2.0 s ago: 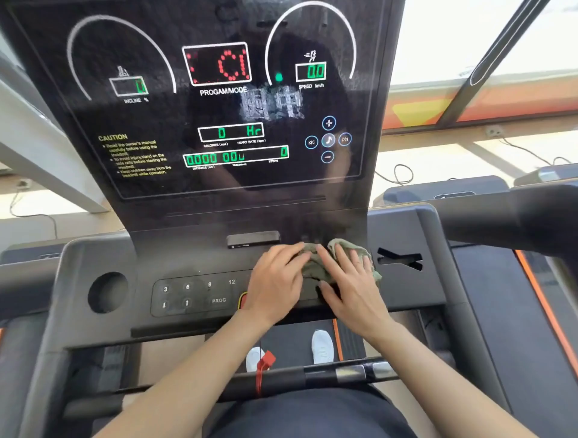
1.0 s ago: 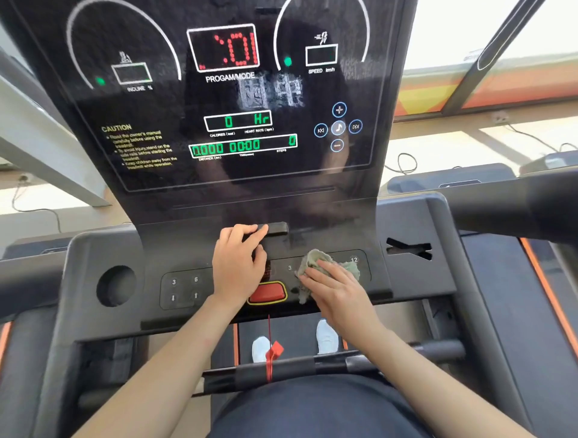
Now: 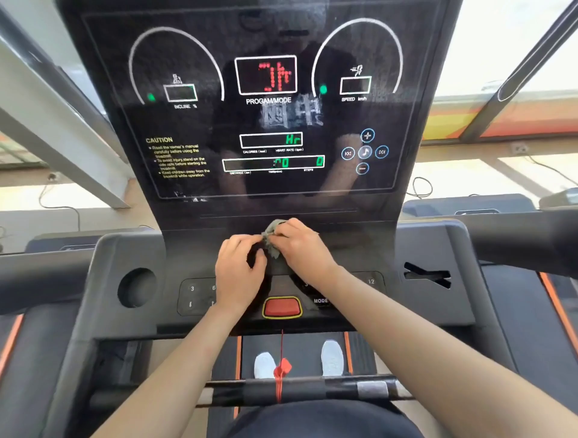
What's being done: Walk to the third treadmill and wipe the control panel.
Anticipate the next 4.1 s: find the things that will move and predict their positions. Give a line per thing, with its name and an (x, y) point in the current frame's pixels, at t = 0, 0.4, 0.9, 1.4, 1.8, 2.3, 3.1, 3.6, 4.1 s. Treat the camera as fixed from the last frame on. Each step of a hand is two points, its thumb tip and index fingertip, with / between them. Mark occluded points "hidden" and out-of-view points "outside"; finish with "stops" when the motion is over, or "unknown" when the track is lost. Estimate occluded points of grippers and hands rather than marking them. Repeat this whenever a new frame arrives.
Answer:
gray-green cleaning cloth: (275, 237) (315, 235) (334, 252) (242, 265) (222, 260) (203, 240) (200, 320) (212, 271) (221, 324)
left hand: (257, 251)/(260, 240) (271, 249)/(272, 243) (255, 251)/(267, 243) (220, 261)/(230, 247) (200, 271)/(204, 260) (168, 238)/(168, 235) (187, 319)/(191, 312) (193, 262)/(203, 258) (211, 327)/(213, 319)
right hand: (281, 247)/(273, 239) (322, 236)/(317, 236) (330, 262)/(326, 257) (261, 275)/(251, 270) (231, 279)/(210, 261) (216, 246)/(196, 235) (211, 320)/(198, 320) (235, 267)/(220, 266) (233, 329)/(225, 329)

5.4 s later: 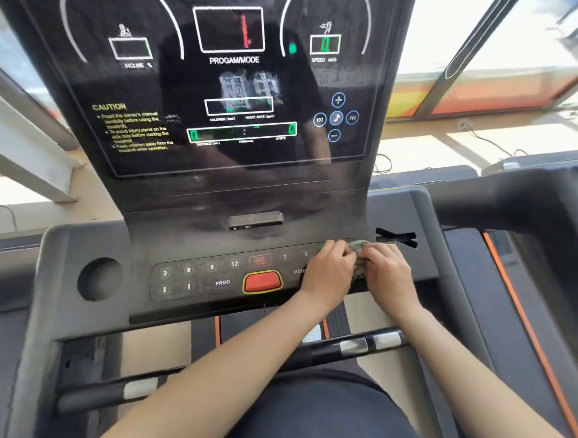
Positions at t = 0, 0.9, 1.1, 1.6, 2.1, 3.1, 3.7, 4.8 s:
gray-green cleaning cloth: (359, 257) (207, 281) (216, 293) (330, 281) (258, 284) (265, 282) (301, 293) (336, 283)
left hand: (346, 268)/(345, 266) (181, 311)/(182, 300) (190, 322)/(195, 315) (231, 307)/(233, 294) (231, 305)/(234, 291) (230, 306)/(233, 293) (232, 308)/(237, 294) (257, 312)/(263, 299)
right hand: (373, 260)/(364, 259) (203, 314)/(194, 293) (220, 312)/(208, 307) (352, 291)/(342, 279) (252, 313)/(244, 284) (281, 309)/(262, 280) (319, 314)/(303, 286) (347, 289)/(337, 284)

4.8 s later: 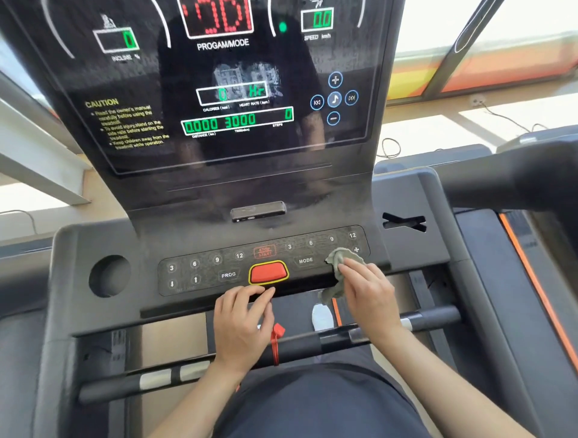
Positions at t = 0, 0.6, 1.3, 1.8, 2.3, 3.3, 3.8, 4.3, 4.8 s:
gray-green cleaning cloth: (341, 270) (310, 247) (341, 261) (315, 275) (264, 306) (181, 264) (186, 264) (204, 270) (171, 271)
left hand: (263, 302)/(268, 289) (265, 305)/(270, 288) (268, 302)/(275, 286) (268, 305)/(273, 288) (258, 304)/(259, 288) (187, 266)/(178, 260) (184, 275)/(181, 267) (204, 284)/(200, 274) (170, 287)/(164, 277)
right hand: (352, 276)/(343, 271) (298, 262)/(282, 250) (343, 273)/(331, 259) (317, 283)/(313, 281) (267, 290)/(262, 282) (255, 297)/(254, 288) (288, 297)/(294, 290) (287, 296)/(289, 293) (287, 297)/(288, 293)

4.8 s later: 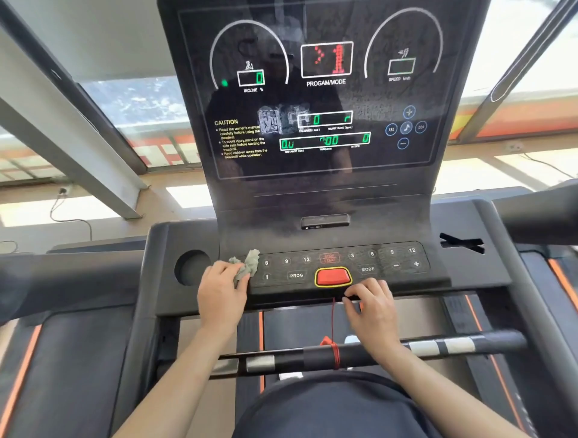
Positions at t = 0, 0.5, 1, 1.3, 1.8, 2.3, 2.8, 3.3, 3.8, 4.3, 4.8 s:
gray-green cleaning cloth: (246, 266) (244, 277) (264, 288) (312, 298) (401, 282) (411, 279) (392, 283) (393, 282) (419, 241) (417, 228) (420, 240)
left hand: (243, 281)/(239, 271) (243, 294)/(240, 284) (266, 305)/(263, 295) (318, 303)/(316, 297) (368, 322)/(360, 313) (373, 350)/(371, 339) (373, 353)/(370, 344) (373, 352)/(369, 342) (372, 316)/(371, 290) (368, 318)/(372, 291) (364, 316)/(369, 288)
right hand: (347, 302)/(350, 298) (347, 303)/(349, 299) (346, 302)/(349, 298) (326, 324)/(324, 294) (408, 296)/(406, 282) (424, 289)/(419, 280) (404, 289)/(397, 282) (399, 299)/(399, 288) (425, 241)/(425, 230) (427, 231)/(428, 230) (433, 248)/(432, 244)

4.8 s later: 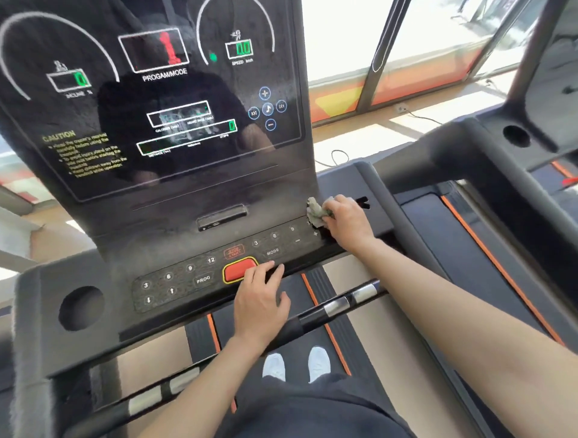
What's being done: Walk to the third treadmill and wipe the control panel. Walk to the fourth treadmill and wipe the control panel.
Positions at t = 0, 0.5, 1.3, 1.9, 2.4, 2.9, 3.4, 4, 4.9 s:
gray-green cleaning cloth: (317, 212) (356, 315) outside outside outside outside outside outside outside
left hand: (280, 297)/(279, 270) (333, 321)/(336, 298) outside outside outside outside outside outside outside
right hand: (329, 216)/(328, 213) (359, 315)/(364, 313) outside outside outside outside outside outside outside

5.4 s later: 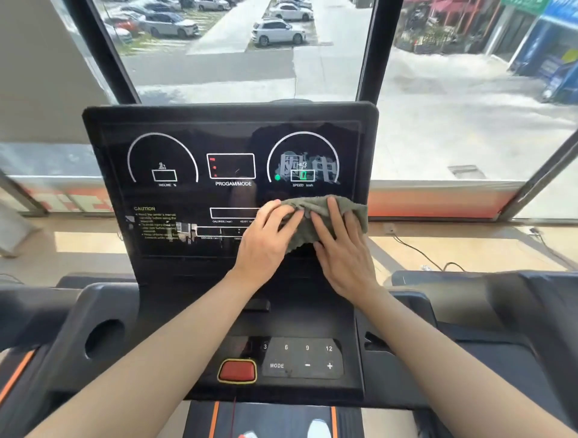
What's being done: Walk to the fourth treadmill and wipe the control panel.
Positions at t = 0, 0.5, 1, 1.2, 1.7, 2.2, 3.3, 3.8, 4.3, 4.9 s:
gray-green cleaning cloth: (323, 219) (326, 143) (318, 254) (316, 242) (274, 145) (250, 251) (207, 251) (164, 164) (173, 211) (173, 198)
left hand: (287, 222)/(294, 207) (282, 158)/(286, 129) (278, 263)/(289, 239) (279, 249)/(284, 223) (237, 162)/(229, 129) (220, 264)/(217, 239) (182, 269)/(173, 247) (147, 191)/(125, 162) (152, 233)/(136, 205) (161, 220)/(142, 197)
right hand: (319, 240)/(317, 211) (319, 168)/(321, 131) (311, 280)/(314, 249) (303, 266)/(305, 234) (267, 167)/(268, 132) (248, 279)/(243, 248) (209, 280)/(200, 252) (166, 186)/(159, 154) (175, 236)/(164, 206) (180, 218)/(173, 190)

